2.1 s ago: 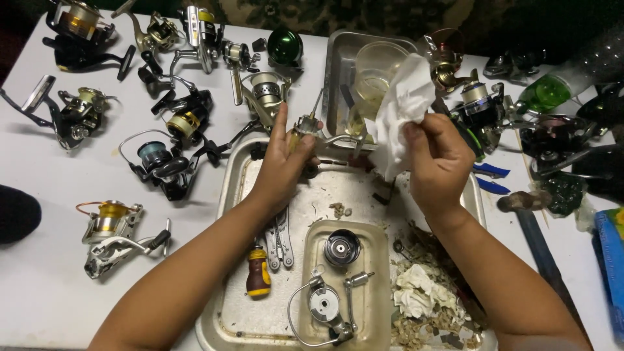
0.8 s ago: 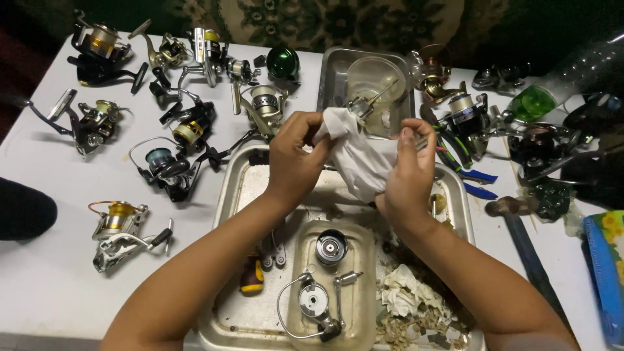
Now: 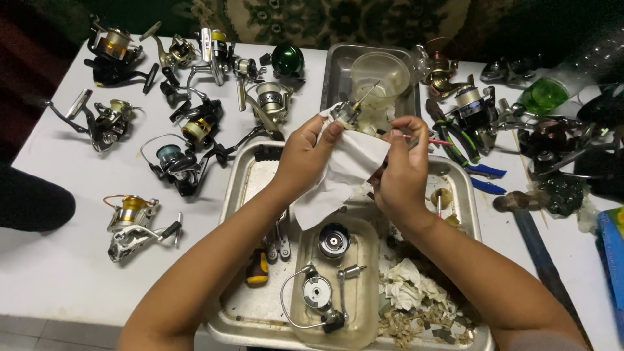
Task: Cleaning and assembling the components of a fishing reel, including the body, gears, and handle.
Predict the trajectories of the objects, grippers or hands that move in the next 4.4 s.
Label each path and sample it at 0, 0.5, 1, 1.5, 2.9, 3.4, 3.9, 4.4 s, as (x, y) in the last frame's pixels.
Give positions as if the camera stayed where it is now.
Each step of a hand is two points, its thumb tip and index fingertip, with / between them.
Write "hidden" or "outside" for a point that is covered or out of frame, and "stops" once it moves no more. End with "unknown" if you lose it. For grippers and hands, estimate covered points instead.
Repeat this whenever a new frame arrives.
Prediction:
silver reel body with shaft: (343, 119) (348, 131) (344, 129) (361, 122) (337, 139) (333, 143) (337, 151) (339, 154)
white tissue: (339, 174) (344, 181) (344, 183) (308, 172) (325, 175) (326, 164) stops
left hand: (338, 128)/(345, 130) (336, 139)/(339, 149) (329, 137)/(330, 163) (284, 122)/(301, 148) (311, 144)/(309, 120) (347, 167)/(342, 144) (353, 174)/(343, 146) (354, 180)/(345, 146)
right hand: (401, 132)/(403, 124) (401, 133)/(404, 125) (393, 134)/(398, 123) (408, 126)/(411, 117) (389, 136)/(389, 126) (385, 142)/(383, 130) (390, 134)/(386, 123) (396, 133)/(394, 123)

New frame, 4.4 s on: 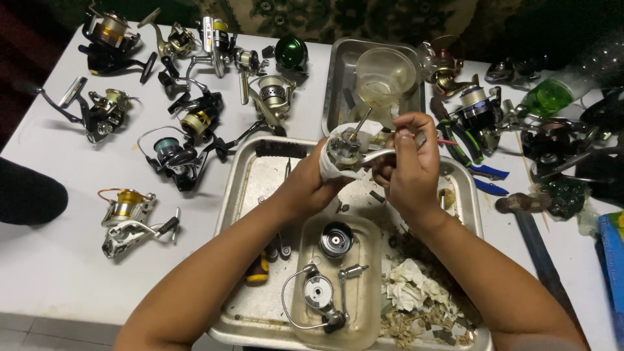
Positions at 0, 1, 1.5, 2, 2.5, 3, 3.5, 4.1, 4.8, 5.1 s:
silver reel body with shaft: (345, 151) (308, 115) (311, 115) (315, 115) (334, 124) (335, 141) (346, 157) (349, 167) (349, 176) (345, 180)
white tissue: (331, 164) (298, 131) (308, 160) (303, 133) (320, 136) (317, 150) (329, 163) (328, 175) (322, 185) (321, 188)
silver rotor with wire bail: (318, 292) (318, 292) (318, 292) (319, 296) (381, 198) (405, 138) (407, 145) (397, 156) (392, 166) (380, 173)
left hand: (360, 178)/(351, 144) (312, 133)/(309, 126) (300, 131)/(299, 113) (311, 132)/(316, 118) (333, 136)/(333, 131) (332, 155)/(330, 140) (344, 176)/(343, 139) (346, 184)/(355, 157) (341, 190)/(357, 170) (339, 192)/(360, 167)
right hand: (404, 131)/(403, 121) (429, 139)/(445, 111) (348, 310)/(313, 262) (342, 321)/(295, 274) (383, 243)/(401, 167) (411, 172)/(443, 122) (414, 178)/(425, 137) (411, 194)/(443, 123) (421, 211)/(434, 132) (408, 215)/(413, 140)

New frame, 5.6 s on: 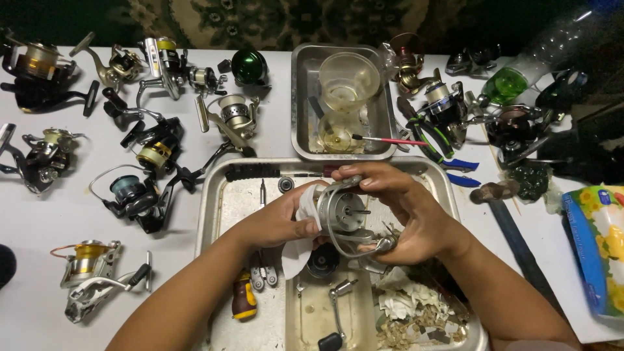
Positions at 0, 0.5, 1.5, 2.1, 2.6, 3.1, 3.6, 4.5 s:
silver reel body with shaft: (322, 216) (323, 226) (321, 222) (321, 220) (322, 217) (324, 207) (328, 206) (324, 198)
white tissue: (301, 222) (299, 229) (297, 225) (298, 218) (300, 207) (302, 196) (307, 194) (299, 210)
silver rotor with wire bail: (344, 212) (338, 219) (337, 212) (340, 212) (339, 207) (339, 200) (343, 200) (353, 189)
left hand: (317, 227)/(341, 190) (313, 227)/(339, 188) (317, 217)/(337, 193) (317, 217)/(338, 190) (319, 214)/(331, 185) (322, 205)/(326, 179) (324, 205)/(330, 177) (318, 190)/(323, 199)
right hand: (363, 258)/(364, 188) (347, 270)/(346, 200) (344, 267)/(339, 186) (340, 256)/(342, 171) (370, 275)/(364, 148) (353, 207)/(353, 196) (354, 203)/(355, 200) (362, 223)/(364, 147)

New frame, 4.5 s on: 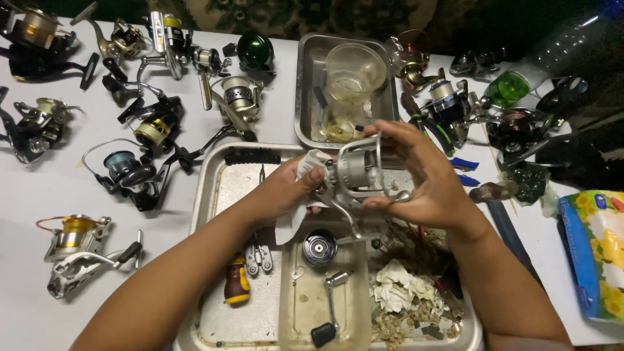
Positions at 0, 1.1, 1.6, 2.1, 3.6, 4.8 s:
silver reel body with shaft: (327, 182) (318, 169) (320, 171) (337, 181) (338, 186) (339, 187)
white tissue: (300, 193) (293, 198) (294, 196) (311, 175) (313, 177) (315, 178)
silver rotor with wire bail: (360, 170) (314, 315) (305, 303) stops
left hand: (322, 173)/(325, 185) (304, 144)/(322, 143) (316, 156)/(331, 152) (333, 183)/(342, 167) (336, 184)/(345, 165) (336, 186)/(348, 168)
right hand: (366, 206)/(374, 126) (334, 333)/(296, 316) (338, 324)/(319, 293) (353, 185)/(354, 171) (354, 184)/(355, 175) (352, 183)/(355, 179)

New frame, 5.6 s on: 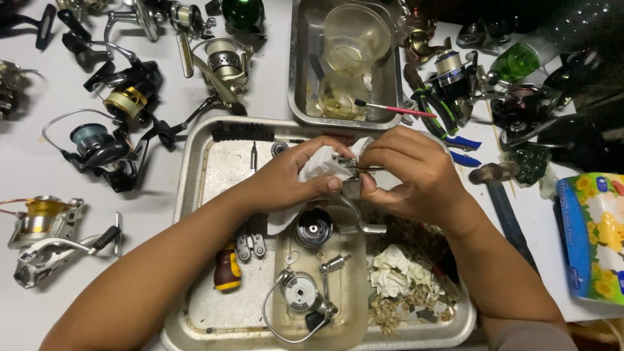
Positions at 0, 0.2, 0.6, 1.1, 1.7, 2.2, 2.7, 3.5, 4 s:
silver reel body with shaft: (343, 171) (339, 166) (310, 138) (308, 136) (307, 132) (318, 153) (323, 161) (322, 165) (317, 174)
white tissue: (318, 168) (313, 158) (289, 136) (287, 130) (287, 128) (296, 147) (299, 155) (299, 156) (298, 164)
silver rotor with wire bail: (300, 292) (300, 292) (300, 292) (298, 302) (328, 285) (392, 146) (360, 161) (361, 165) (347, 178)
left hand: (341, 178)/(351, 150) (336, 169)/(344, 146) (310, 141)/(317, 122) (305, 133)/(311, 113) (303, 130)/(311, 111) (315, 154)/(326, 138) (320, 165)/(332, 149) (321, 167)/(334, 150) (317, 174)/(330, 155)
right hand: (354, 170)/(360, 167) (362, 166)/(364, 146) outside/(279, 285) (331, 318)/(265, 300) (346, 323)/(301, 259) (390, 191)/(445, 78) (364, 204)/(396, 112) (363, 205)/(389, 120) (345, 214)/(358, 144)

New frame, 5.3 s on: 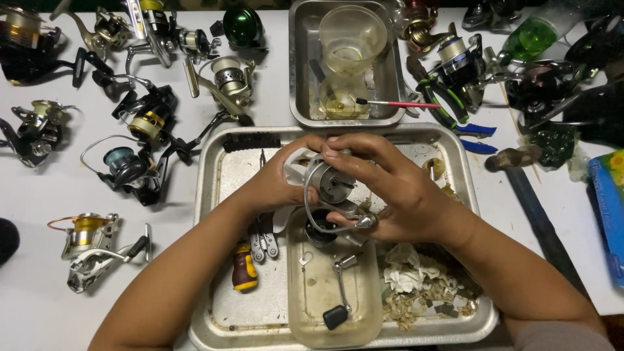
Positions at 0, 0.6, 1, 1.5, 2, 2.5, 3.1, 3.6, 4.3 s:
silver reel body with shaft: (314, 182) (314, 184) (313, 184) (317, 192) (319, 193) (314, 174) (313, 152) (325, 161) (347, 132)
white tissue: (295, 171) (295, 174) (294, 174) (299, 174) (300, 175) (285, 188) (287, 185) (294, 191) hidden
silver rotor with wire bail: (332, 183) (332, 184) (330, 185) (333, 189) (335, 184) (319, 150) (312, 124) (323, 138) (350, 102)
left hand: (314, 198)/(327, 156) (307, 199)/(337, 157) (307, 194)/(333, 166) (315, 184)/(334, 168) (318, 183)/(340, 159) (295, 151)/(329, 127) (281, 120)/(304, 106) (287, 143)/(307, 126) (323, 154)/(330, 124)
right hand: (329, 221)/(328, 156) (328, 226)/(330, 157) (325, 225)/(328, 161) (325, 226)/(328, 161) (329, 222)/(335, 154) (394, 222)/(410, 74) (338, 184)/(326, 171) (384, 137)/(374, 132) (415, 116)/(409, 107)

